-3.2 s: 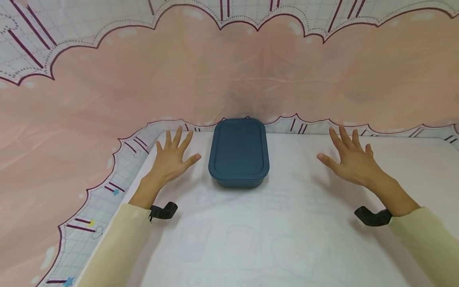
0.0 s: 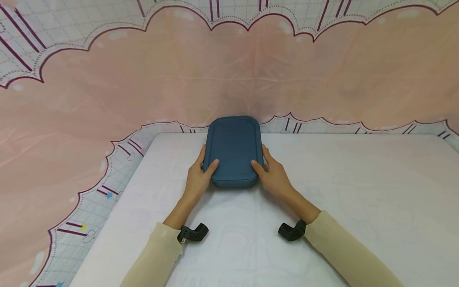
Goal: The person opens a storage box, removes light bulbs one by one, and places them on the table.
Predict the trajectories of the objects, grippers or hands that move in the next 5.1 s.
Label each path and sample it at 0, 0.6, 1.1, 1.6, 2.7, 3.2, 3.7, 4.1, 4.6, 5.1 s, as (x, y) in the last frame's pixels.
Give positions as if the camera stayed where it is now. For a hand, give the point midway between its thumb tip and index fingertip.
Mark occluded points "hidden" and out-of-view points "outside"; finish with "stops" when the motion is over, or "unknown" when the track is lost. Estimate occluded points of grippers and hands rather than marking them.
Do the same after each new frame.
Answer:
dark blue box lid: (234, 147) (228, 141) (211, 140) (196, 143) (170, 149) (167, 152) (173, 161) (175, 165) stops
left hand: (206, 151) (198, 144) (181, 144) (162, 148) (135, 159) (132, 162) (139, 165) (142, 169) stops
right hand: (254, 152) (249, 146) (232, 147) (214, 156) (183, 164) (177, 168) (181, 176) (184, 180) stops

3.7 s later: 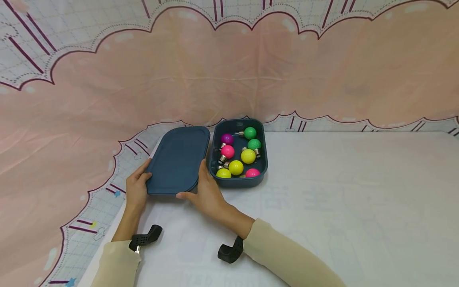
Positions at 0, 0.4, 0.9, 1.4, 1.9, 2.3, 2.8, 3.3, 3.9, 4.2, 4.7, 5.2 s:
dark blue box lid: (179, 159) (181, 164) (181, 166) (180, 167) stops
left hand: (145, 164) (148, 168) (149, 170) (150, 171) (152, 170) (149, 166) (156, 150) (180, 147) (207, 154) (213, 160) stops
right hand: (186, 175) (189, 179) (189, 180) (187, 181) (184, 183) (182, 183) (187, 171) (210, 153) (232, 149) (231, 158) (229, 165) (227, 168)

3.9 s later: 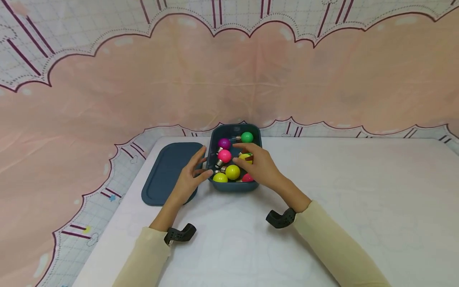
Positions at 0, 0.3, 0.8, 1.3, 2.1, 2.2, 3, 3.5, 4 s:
yellow light bulb: (232, 172) (232, 172) (232, 172) (232, 172) (232, 169) (231, 167) (245, 149) (258, 139) (277, 131)
left hand: (204, 159) (210, 164) (211, 165) stops
right hand: (229, 153) (228, 162) (226, 169) (224, 173) (224, 169) (224, 168) (238, 149) (254, 137) (273, 128)

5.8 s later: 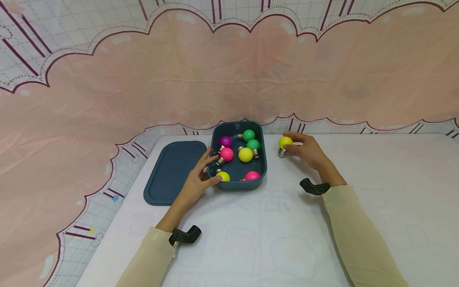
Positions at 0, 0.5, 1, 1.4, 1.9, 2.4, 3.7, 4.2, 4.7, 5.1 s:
right hand: (279, 140) (279, 139) (278, 140) (277, 140) (278, 139) (279, 139) (283, 129) stops

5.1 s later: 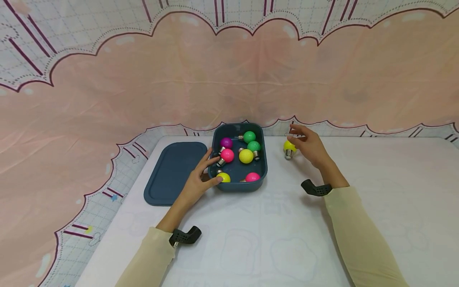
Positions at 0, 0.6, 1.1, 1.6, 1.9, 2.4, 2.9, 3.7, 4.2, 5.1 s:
yellow light bulb: (224, 178) (224, 178) (224, 178) (224, 178) (224, 178) (224, 178) (230, 170) (229, 168) (229, 158) (280, 135)

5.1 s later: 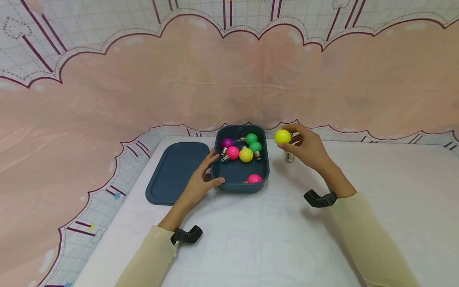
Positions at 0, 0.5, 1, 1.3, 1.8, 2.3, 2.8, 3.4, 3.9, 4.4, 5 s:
yellow light bulb: (283, 138) (306, 135) (313, 146) (311, 151) stops
right hand: (276, 137) (300, 135) (306, 143) (305, 148) (303, 149) (303, 148) (305, 149) stops

